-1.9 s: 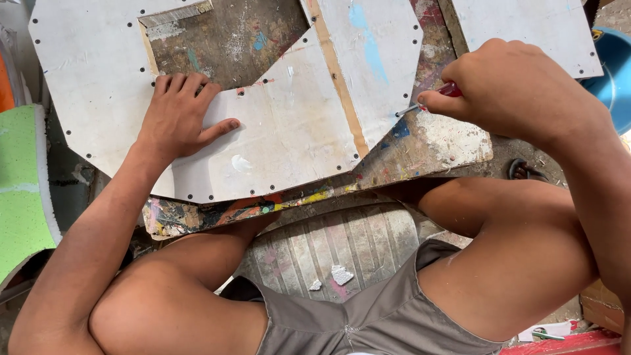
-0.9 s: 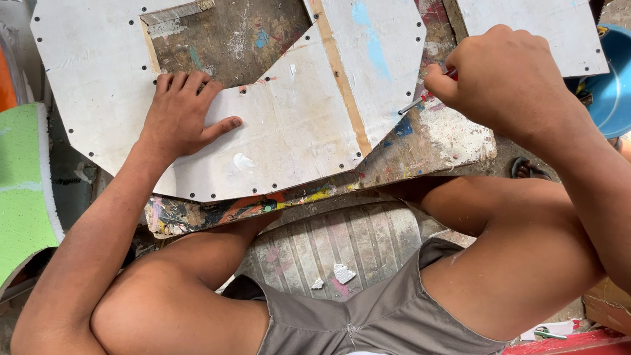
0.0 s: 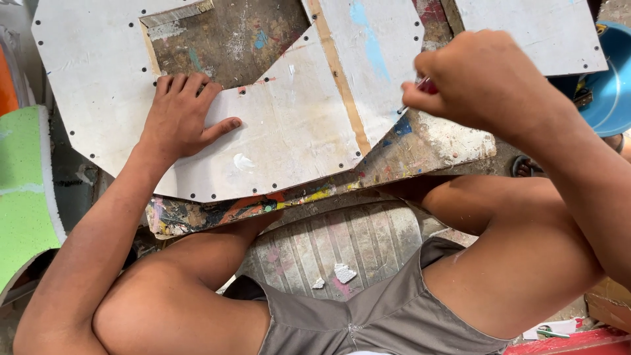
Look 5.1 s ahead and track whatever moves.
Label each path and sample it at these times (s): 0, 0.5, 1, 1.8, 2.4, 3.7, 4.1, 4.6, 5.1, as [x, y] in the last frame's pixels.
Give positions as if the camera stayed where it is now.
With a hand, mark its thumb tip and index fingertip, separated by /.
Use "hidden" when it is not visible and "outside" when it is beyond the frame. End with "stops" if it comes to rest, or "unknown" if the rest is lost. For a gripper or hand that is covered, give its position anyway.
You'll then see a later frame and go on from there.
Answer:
red-handled screwdriver: [424, 87] [432, 89] [426, 91] [457, 69] [432, 80] [432, 66] [435, 61] [428, 92] [582, 86]
left hand: [239, 122]/[217, 91] [241, 122]/[217, 91] [240, 122]/[218, 90] [240, 122]/[218, 91] [240, 121]/[218, 90] [240, 120]/[218, 92] [240, 121]/[217, 92] [238, 121]/[218, 92] [294, 162]/[271, 81]
right hand: [409, 85]/[451, 91] [432, 69]/[470, 72] [446, 25]/[468, 75] [421, 79]/[415, 81] [422, 54]/[414, 73] [429, 55]/[432, 75] [418, 44]/[431, 75] [391, 79]/[390, 95] [555, 34]/[579, 43]

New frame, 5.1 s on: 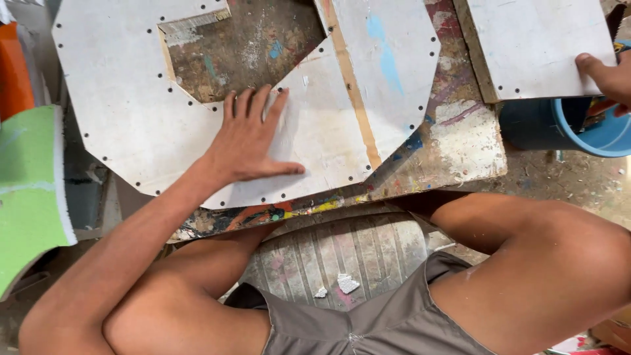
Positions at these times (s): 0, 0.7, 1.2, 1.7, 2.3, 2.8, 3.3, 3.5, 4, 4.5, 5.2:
red-handled screwdriver: [601, 106] [571, 133] [508, 61] [281, 182] [274, 179] [273, 183] [271, 192] [265, 198] [258, 206] [263, 202] [267, 201]
large white wooden cut-out letter: [355, 97] [291, 104] stops
left hand: [306, 173]/[287, 90] [237, 109]/[210, 87] [244, 110]/[212, 99] [242, 112]/[219, 97] stops
right hand: [576, 53]/[601, 62] [524, 122]/[576, 132] [475, 72]/[483, 69] [276, 166]/[282, 169] [281, 169]/[284, 166] [281, 164]/[287, 163] [279, 167]/[290, 170] [272, 175]/[291, 181] [232, 170]/[266, 202] [234, 163]/[282, 177] [239, 170]/[283, 176]

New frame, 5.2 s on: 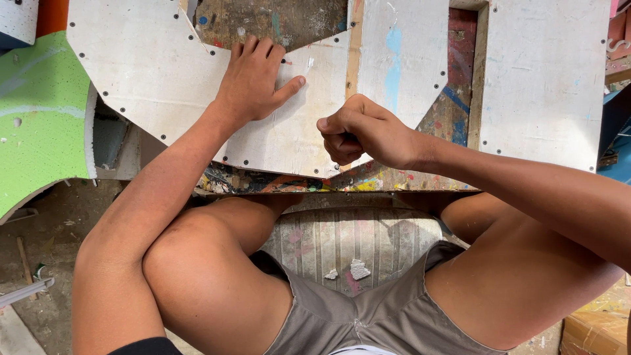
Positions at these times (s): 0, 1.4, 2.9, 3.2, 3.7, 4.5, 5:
red-handled screwdriver: [340, 162] hidden hidden hidden [345, 134] [360, 140] [348, 167]
left hand: [302, 80]/[279, 62] [303, 81]/[278, 65] [300, 81]/[276, 63] [326, 137]/[347, 109] [346, 170]/[358, 169] [354, 165]/[356, 159] [350, 170]/[333, 165]
right hand: [320, 125]/[361, 141] [314, 164]/[353, 185] [354, 160]/[349, 165] [337, 152]/[329, 138] [327, 143]/[381, 136] [390, 138]/[355, 136] [347, 168]/[356, 150]

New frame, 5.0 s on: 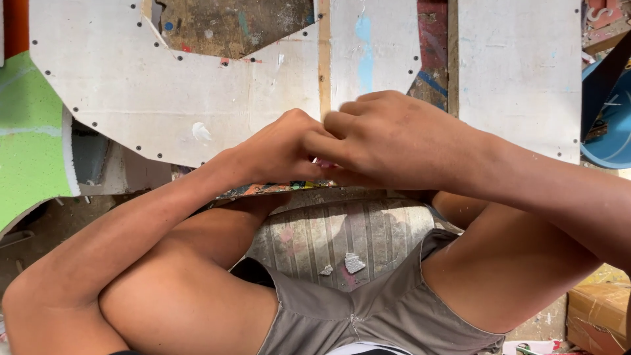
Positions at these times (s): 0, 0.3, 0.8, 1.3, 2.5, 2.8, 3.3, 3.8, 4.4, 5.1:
red-handled screwdriver: [323, 162] [313, 155] [315, 149] [317, 152] [317, 146] [325, 155] [325, 148] [315, 140] [326, 154] [323, 148]
left hand: [329, 164]/[310, 161] [337, 170]/[317, 164] [332, 166]/[326, 165] [329, 163]/[312, 151] [341, 158]/[324, 144] [310, 153]/[329, 156] [332, 163]/[320, 153] [320, 157]/[317, 143] [319, 163]/[340, 147] [325, 160]/[340, 158]
right hand: [319, 163]/[326, 144] [326, 146]/[341, 152] [326, 146]/[333, 138] [347, 150]/[340, 150] [358, 145]/[341, 140] [345, 158]/[334, 168] [326, 159]/[355, 136] [318, 151]/[338, 131] [399, 176]/[328, 176] [381, 155]/[285, 157]

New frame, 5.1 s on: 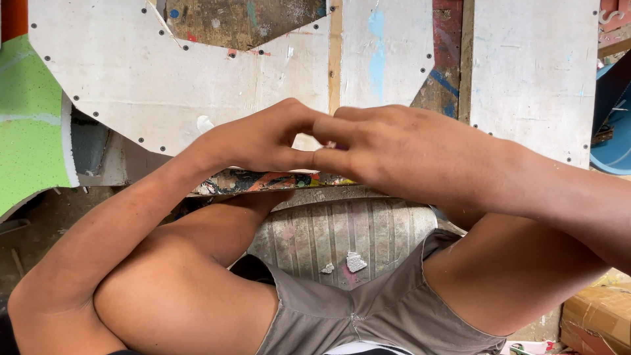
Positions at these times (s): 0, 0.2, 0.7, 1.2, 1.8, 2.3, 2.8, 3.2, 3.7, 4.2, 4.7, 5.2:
left hand: [335, 159]/[350, 156] [335, 164]/[334, 155] [346, 171]/[341, 140] [339, 171]/[331, 149] [334, 158]/[338, 157] [337, 165]/[310, 148] [324, 165]/[352, 152] [319, 162]/[345, 154] [334, 160]/[337, 158] [325, 163]/[309, 141] [334, 164]/[307, 141] [341, 178]/[309, 140]
right hand: [393, 155]/[294, 155] [358, 171]/[331, 174] [359, 154]/[361, 159] [328, 168]/[326, 146] [347, 165]/[348, 175] [328, 149]/[353, 153] [357, 146]/[343, 157] [339, 162]/[311, 159] [368, 155]/[327, 159] [319, 156]/[338, 157] [334, 141]/[337, 135] [332, 141]/[347, 147]

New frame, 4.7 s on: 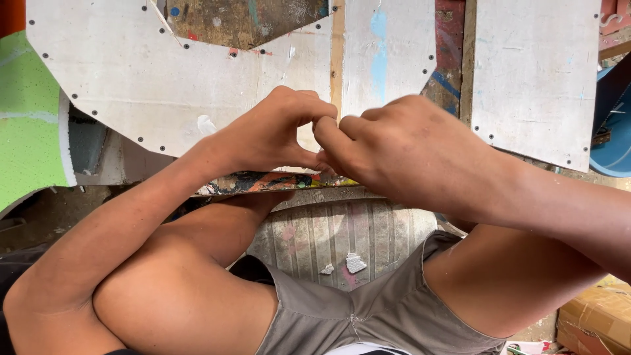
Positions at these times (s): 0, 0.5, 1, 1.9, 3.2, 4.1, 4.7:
red-handled screwdriver: hidden hidden [338, 136] [395, 113] [418, 101] [418, 110] [415, 116]
left hand: [337, 165]/[310, 141] [344, 179]/[313, 141] [330, 154]/[323, 144] [405, 137]/[400, 125] [422, 131]/[418, 119] [404, 136]/[410, 130] [399, 129]/[400, 129]
right hand: [338, 142]/[342, 136] [336, 142]/[352, 148] [342, 130]/[348, 140] [403, 110]/[417, 105] [421, 109]/[431, 102] [394, 117]/[456, 110] [400, 125]/[462, 135]

